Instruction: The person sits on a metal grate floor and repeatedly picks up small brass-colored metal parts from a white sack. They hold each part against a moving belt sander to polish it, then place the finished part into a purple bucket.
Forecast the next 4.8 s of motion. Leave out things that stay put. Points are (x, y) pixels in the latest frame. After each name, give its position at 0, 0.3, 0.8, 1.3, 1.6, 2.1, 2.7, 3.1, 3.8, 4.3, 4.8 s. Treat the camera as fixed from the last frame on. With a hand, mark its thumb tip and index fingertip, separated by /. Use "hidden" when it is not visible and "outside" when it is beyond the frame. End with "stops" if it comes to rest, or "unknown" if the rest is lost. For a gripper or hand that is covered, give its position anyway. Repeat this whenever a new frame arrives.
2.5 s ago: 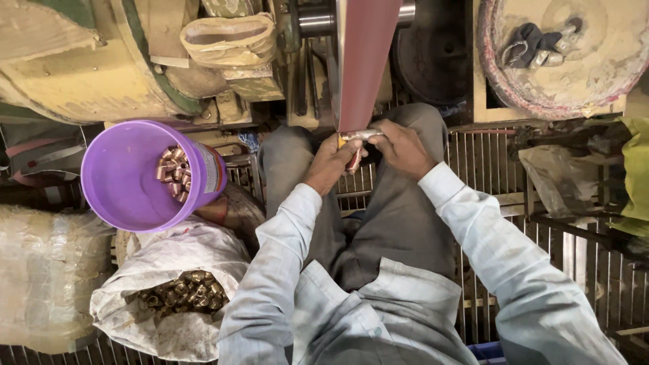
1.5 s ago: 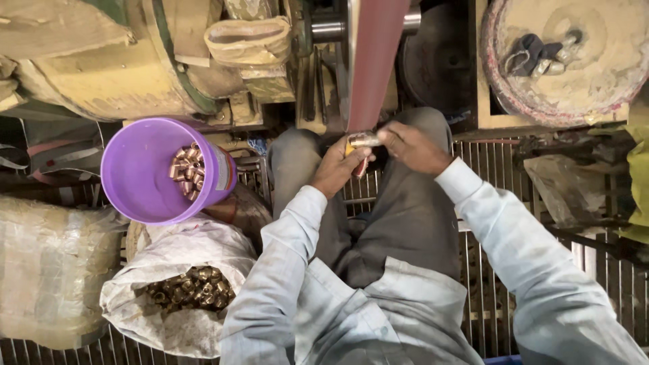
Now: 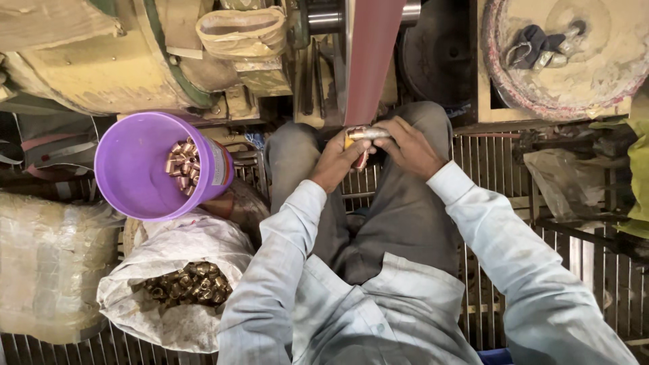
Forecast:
tape-wrapped holding rod: (376, 133) (372, 132) (367, 132) (375, 182) (375, 224) (374, 191) (371, 133) (369, 132) (376, 135) (345, 222) (306, 250)
small brass fitting: (356, 133) (353, 132) (353, 132) (355, 180) (349, 216) (351, 192) (352, 135) (351, 135) (355, 135) (335, 215) (290, 243)
worn red hand pad: (361, 159) (360, 157) (360, 156) (358, 167) (351, 202) (355, 180) (360, 159) (359, 158) (363, 159) (335, 198) (291, 260)
left hand: (366, 141)/(371, 135) (363, 137)/(370, 137) (366, 135)/(371, 138) (367, 194)/(364, 171) (367, 239)/(357, 198) (366, 203)/(361, 178) (367, 140)/(370, 141) (366, 138)/(372, 139) (368, 142)/(372, 140) (330, 198)/(343, 192) (284, 248)/(290, 237)
right hand: (379, 140)/(377, 126) (375, 136)/(374, 125) (376, 128)/(382, 143) (384, 191)/(385, 186) (375, 234)/(379, 214) (380, 200)/(378, 181) (376, 136)/(372, 125) (374, 134)/(372, 128) (377, 119)/(387, 144) (349, 213)/(365, 236) (307, 242)/(335, 255)

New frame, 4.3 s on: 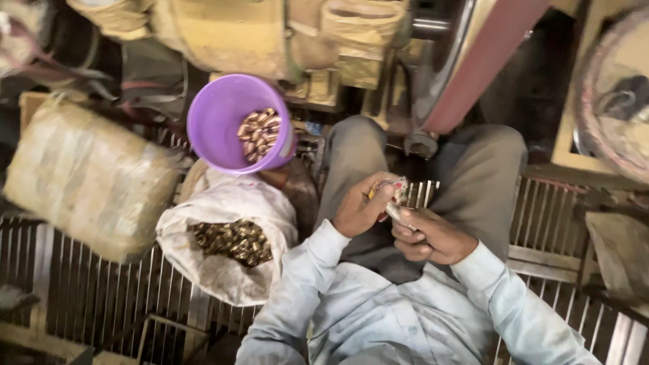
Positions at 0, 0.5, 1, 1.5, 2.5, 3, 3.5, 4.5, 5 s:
tape-wrapped holding rod: (398, 215) (353, 231) (358, 217) (379, 219) (368, 230) (367, 240) (388, 232) (385, 226) (396, 224)
small brass fitting: (389, 206) (340, 219) (283, 174) (230, 132) hidden hidden hidden hidden hidden
small brass fitting: hidden hidden hidden hidden hidden (228, 228) (362, 218) (367, 219) (378, 219)
worn red hand pad: (394, 190) (338, 235) (314, 206) (209, 125) hidden hidden (357, 250) (356, 225) (341, 222)
left hand: (391, 188)/(402, 187) (336, 221)/(342, 214) (299, 187)/(310, 192) (205, 119)/(200, 115) (249, 227)/(236, 227) (237, 231)/(228, 226) (359, 231)/(361, 206) (372, 232)/(370, 213) (333, 203)/(338, 191)
right hand: (404, 207)/(413, 233) (356, 223)/(379, 244) (362, 227)/(376, 219) (379, 230)/(382, 219) (374, 240)/(362, 231) (366, 253)/(367, 230) (389, 239)/(396, 220) (396, 235)/(390, 214) (400, 236)/(400, 213)

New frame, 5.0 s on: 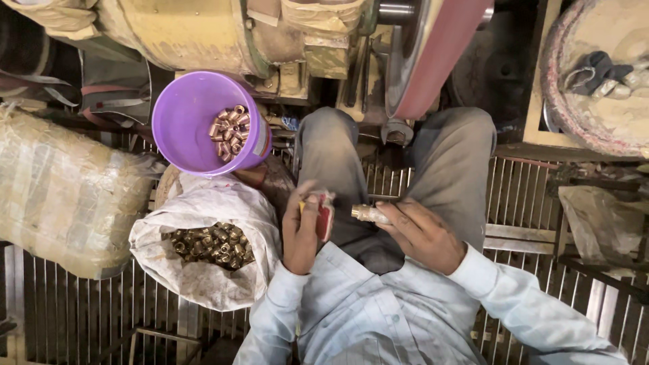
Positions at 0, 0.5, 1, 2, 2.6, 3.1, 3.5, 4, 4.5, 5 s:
tape-wrapped holding rod: (379, 216) (375, 211) (370, 197) (379, 191) (375, 187) (374, 177) (420, 194) (407, 198) (415, 164) (418, 133)
small brass fitting: (361, 212) (365, 206) hidden hidden hidden hidden (401, 188) (389, 198) (395, 162) (398, 130)
worn red hand pad: (323, 217) (364, 224) (362, 207) (369, 208) (368, 204) (367, 201) (366, 199) (388, 203) (392, 177) (401, 150)
left hand: (314, 199)/(319, 186) (353, 197)/(366, 201) (358, 179)/(368, 193) (361, 177)/(367, 186) (360, 171)/(368, 185) (358, 168)/(361, 174) (355, 180)/(363, 174) (384, 211)/(388, 186) (390, 171)/(397, 157) (400, 135)/(409, 136)
right hand: (384, 227)/(383, 204) (396, 225)/(381, 202) (370, 210)/(383, 196) (383, 184)/(387, 188) (369, 195)/(384, 189) (376, 180)/(378, 194) (414, 202)/(416, 196) (407, 208)/(405, 186) (418, 174)/(415, 154) (419, 138)/(419, 128)

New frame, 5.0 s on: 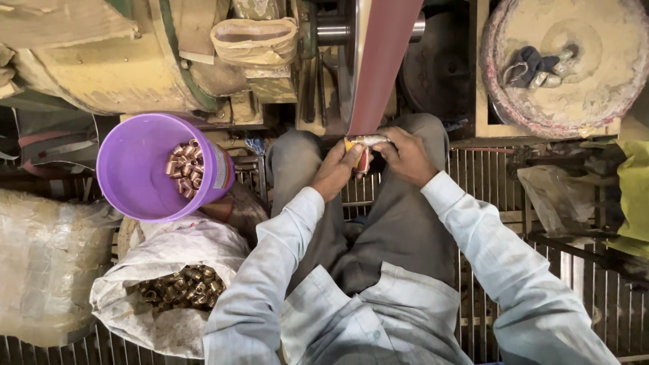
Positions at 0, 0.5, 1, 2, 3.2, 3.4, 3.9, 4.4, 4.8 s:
left hand: (359, 145)/(369, 144) (357, 144)/(365, 146) (359, 146)/(370, 144) (358, 144)/(365, 142) (360, 161)/(365, 147) (358, 151)/(366, 148) (356, 146)/(365, 143) stops
right hand: (377, 145)/(376, 134) (375, 144)/(371, 136) (378, 144)/(377, 131) (374, 137)/(373, 135) (379, 159)/(379, 143) (375, 149)/(374, 135) (374, 142)/(371, 135) (373, 138)/(372, 136) (374, 135)/(377, 146)

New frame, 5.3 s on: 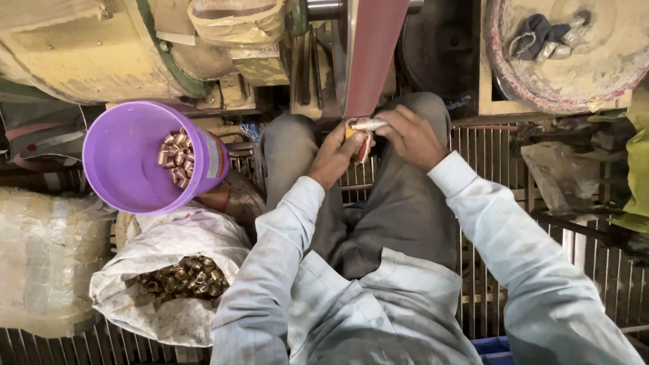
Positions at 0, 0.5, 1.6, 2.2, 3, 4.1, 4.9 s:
tape-wrapped holding rod: (374, 124) (370, 123) (372, 123) (368, 124) (383, 161) (323, 233) (332, 225)
small brass fitting: (357, 125) (354, 123) (353, 124) (351, 124) (358, 158) (314, 225) hidden
worn red hand pad: (363, 147) (362, 145) (361, 147) (359, 146) (358, 172) (315, 216) (132, 175)
left hand: (360, 135)/(369, 125) (359, 131)/(368, 125) (357, 132)/(366, 127) (356, 129)/(364, 128) (360, 169)/(361, 145) (315, 218)/(316, 214) (132, 174)/(128, 171)
right hand: (380, 129)/(378, 120) (378, 124)/(376, 118) (375, 127)/(375, 119) (375, 113)/(380, 136) (382, 171)/(385, 148) (327, 236)/(330, 254) (333, 236)/(334, 217)

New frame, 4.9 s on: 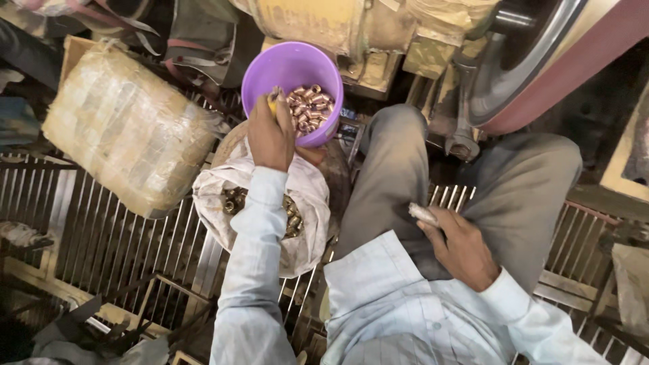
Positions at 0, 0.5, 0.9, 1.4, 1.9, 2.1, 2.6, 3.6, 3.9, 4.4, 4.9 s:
tape-wrapped holding rod: (423, 215) (425, 221) (407, 229) (410, 231) (414, 238) (421, 241) (429, 240) (431, 231) (442, 232) (437, 215) (441, 211)
small brass fitting: hidden hidden hidden hidden (370, 230) (398, 236) (410, 236) (410, 224) (420, 225) hidden hidden
worn red hand pad: (278, 99) (248, 187) (274, 197) (311, 210) (352, 225) (378, 227) (388, 226) (395, 228) (406, 227) (424, 223) hidden
left hand: (281, 98)/(274, 95) (230, 174)/(236, 172) (274, 221)/(266, 213) (278, 220)/(265, 214) (365, 235)/(368, 224) (394, 242)/(397, 230) (402, 242)/(407, 232) (393, 209)/(408, 210) (404, 204)/(413, 204) (426, 202)/(428, 205) (428, 198)/(428, 202)
right hand: (421, 225)/(428, 208) (422, 229)/(426, 214) (406, 238)/(408, 221) (411, 239)/(411, 220) (418, 250)/(420, 224) (426, 254)/(430, 226) (443, 253)/(436, 228) (430, 245)/(434, 223) (440, 246)/(443, 223) (434, 224)/(452, 218) (436, 214)/(436, 216)

